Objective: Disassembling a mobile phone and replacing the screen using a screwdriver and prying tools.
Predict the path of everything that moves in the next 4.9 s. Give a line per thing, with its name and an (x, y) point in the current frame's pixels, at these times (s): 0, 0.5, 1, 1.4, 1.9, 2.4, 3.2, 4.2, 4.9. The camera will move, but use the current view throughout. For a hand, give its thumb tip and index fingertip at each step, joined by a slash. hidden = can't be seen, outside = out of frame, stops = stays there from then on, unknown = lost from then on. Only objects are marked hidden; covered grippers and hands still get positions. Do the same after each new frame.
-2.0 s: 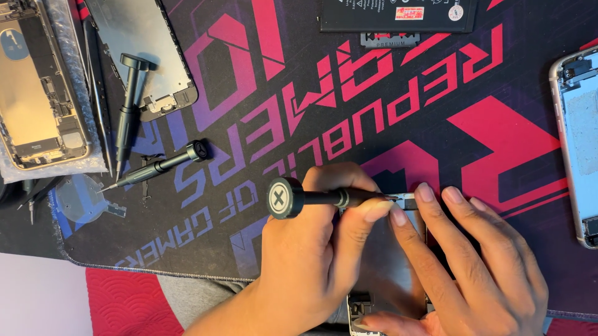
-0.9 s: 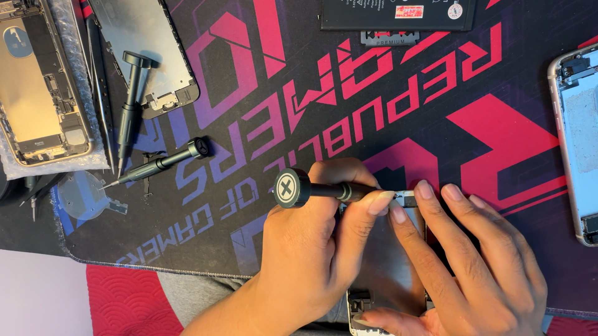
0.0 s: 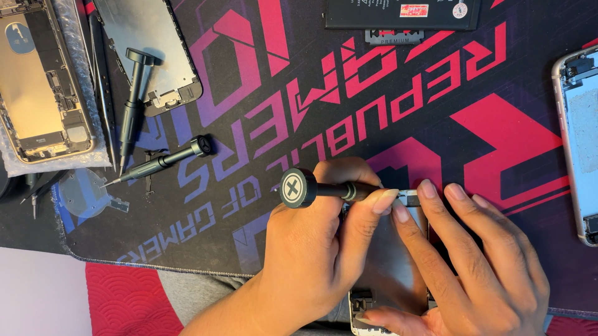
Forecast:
dark Phillips screwdriver with cross-marked cap: (340, 190) (341, 196) (348, 211) (350, 214) (350, 214) (352, 215) (352, 222) (382, 257) (467, 258)
white-framed phone screen assembly: (390, 263) (390, 263) (390, 263) (390, 263) (390, 263) (391, 263) (397, 257) (406, 270) (409, 268)
left hand: (380, 199)/(374, 190) (379, 203)/(378, 194) (386, 210)/(382, 194) (389, 208)/(382, 193) (390, 209)/(382, 193) (392, 209)/(382, 190) (402, 207)/(386, 194) (408, 226)/(408, 213) (420, 240)/(502, 260)
right hand: (369, 318)/(405, 207) (368, 317)/(405, 208) (370, 317)/(406, 214) (372, 316)/(407, 214) (371, 314)/(407, 214) (370, 315)/(409, 212) (385, 285)/(420, 198) (420, 248)/(411, 201) (405, 258)/(425, 214)

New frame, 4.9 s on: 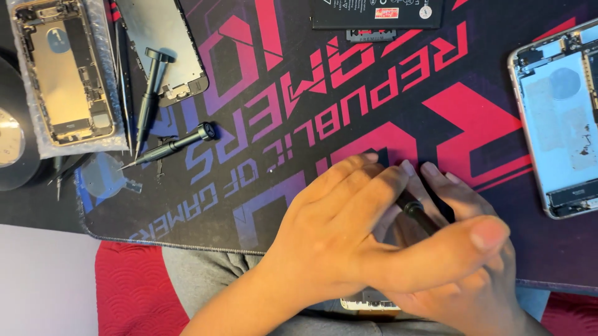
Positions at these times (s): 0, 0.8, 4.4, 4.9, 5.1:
dark Phillips screwdriver with cross-marked cap: (416, 212) (400, 209) (313, 28) (286, 11) outside
white-framed phone screen assembly: (383, 238) (382, 288) (418, 196) stops
black phone battery: (377, 9) (377, 9) outside (377, 4) (374, 11)
left hand: (382, 202)/(439, 208) (393, 198)/(455, 203) (325, 35)/(323, 30) unknown
right hand: (380, 230)/(396, 190) (368, 220)/(396, 191) unknown

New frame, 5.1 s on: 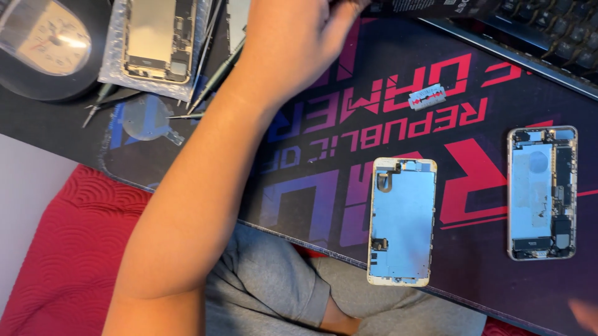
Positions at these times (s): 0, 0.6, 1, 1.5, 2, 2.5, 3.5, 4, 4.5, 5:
dark Phillips screwdriver with cross-marked cap: (374, 14) outside outside (341, 8) (376, 201) (372, 200) (375, 225) (373, 222) (370, 220) (361, 237)
white-framed phone screen assembly: (402, 222) (390, 221) (391, 216) (394, 217) (387, 210) (391, 207) (388, 211) (389, 211) (389, 212) (382, 235)
black phone battery: (430, 57) (419, 68) stops

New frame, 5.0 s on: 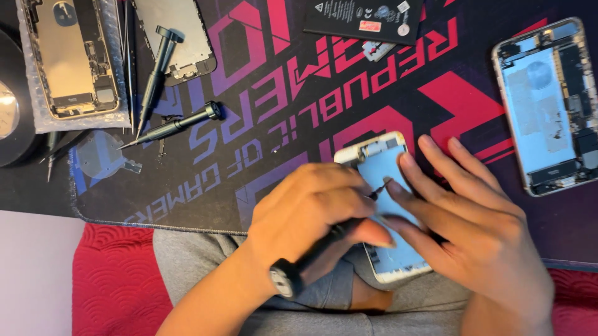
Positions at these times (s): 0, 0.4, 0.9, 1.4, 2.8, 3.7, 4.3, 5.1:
dark Phillips screwdriver with cross-marked cap: (329, 240) (343, 238) (367, 223) (365, 218) (403, 189) (377, 184) (387, 117) (352, 197)
white-framed phone screen assembly: (388, 210) (383, 221) (384, 217) (385, 219) (392, 252) (390, 228) (404, 219) (404, 219)
left hand: (389, 242)/(366, 205) (381, 227)/(366, 191) (397, 253)/(379, 184) (392, 246)/(379, 181) (422, 208)/(448, 182) (387, 171)/(382, 142) (374, 125)/(413, 95) (399, 185)/(404, 163)
right hand: (385, 218)/(388, 190) (386, 237)/(386, 205) (387, 236)/(387, 205) (385, 237)/(386, 205) (391, 221)/(409, 213) (391, 229)/(392, 206) (413, 188)/(446, 159) (432, 190)/(448, 172)

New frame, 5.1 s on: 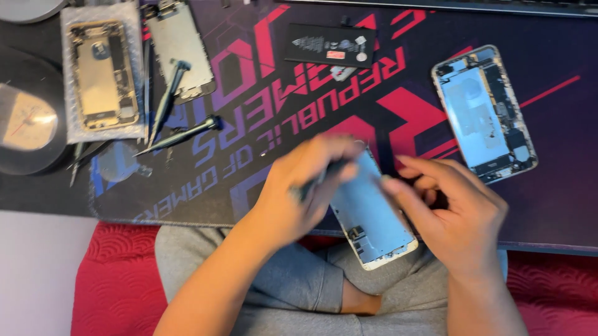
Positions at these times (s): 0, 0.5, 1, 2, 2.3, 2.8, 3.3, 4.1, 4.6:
dark Phillips screwdriver with cross-marked cap: (318, 179) (344, 219) (346, 221) (343, 216) (289, 197) (281, 179) (290, 180) (328, 216) (332, 214)
white-framed phone screen assembly: (368, 205) (372, 200) (375, 203) (376, 205) (368, 200) (362, 201) (362, 201) (356, 195) (356, 197)
left hand: (352, 167)/(357, 152) (373, 217)/(374, 208) (376, 224)/(373, 211) (367, 217)/(370, 205) (324, 191)/(315, 172) (314, 167)/(299, 164) (314, 175)/(315, 157) (341, 224)/(337, 210) (356, 217)/(323, 218)
right hand: (389, 178)/(400, 163) (395, 183)/(399, 178) (392, 184)/(400, 178) (390, 182)/(398, 175) (371, 182)/(384, 167) (374, 177)/(384, 165) (375, 177)/(383, 165) (360, 197)/(368, 188) (361, 197)/(370, 196)

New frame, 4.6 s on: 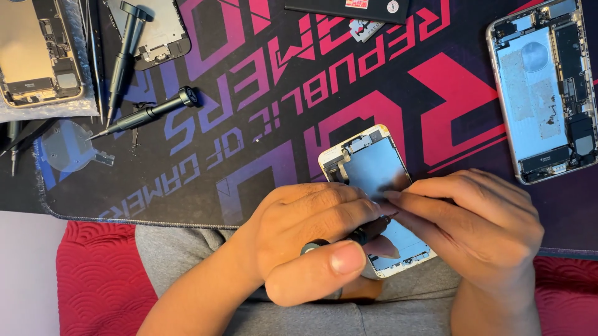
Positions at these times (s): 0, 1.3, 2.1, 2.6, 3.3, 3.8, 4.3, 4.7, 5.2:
dark Phillips screwdriver with cross-marked cap: (358, 236) (364, 232) (298, 212) (299, 197) (301, 189) (304, 188) (304, 188) (306, 186) (318, 193)
left hand: (387, 236)/(350, 249) (376, 242)/(368, 240) (310, 229)/(326, 168) (320, 211)/(330, 159) (318, 196)/(329, 156) (322, 198)/(330, 158) (319, 195)/(332, 155) (320, 192)/(330, 154) (349, 197)/(341, 170)
right hand: (385, 199)/(396, 198) (388, 197)/(397, 203) (362, 226)/(368, 145) (356, 217)/(353, 147) (356, 219)/(353, 147) (355, 219)/(354, 147) (356, 220)/(355, 148) stops

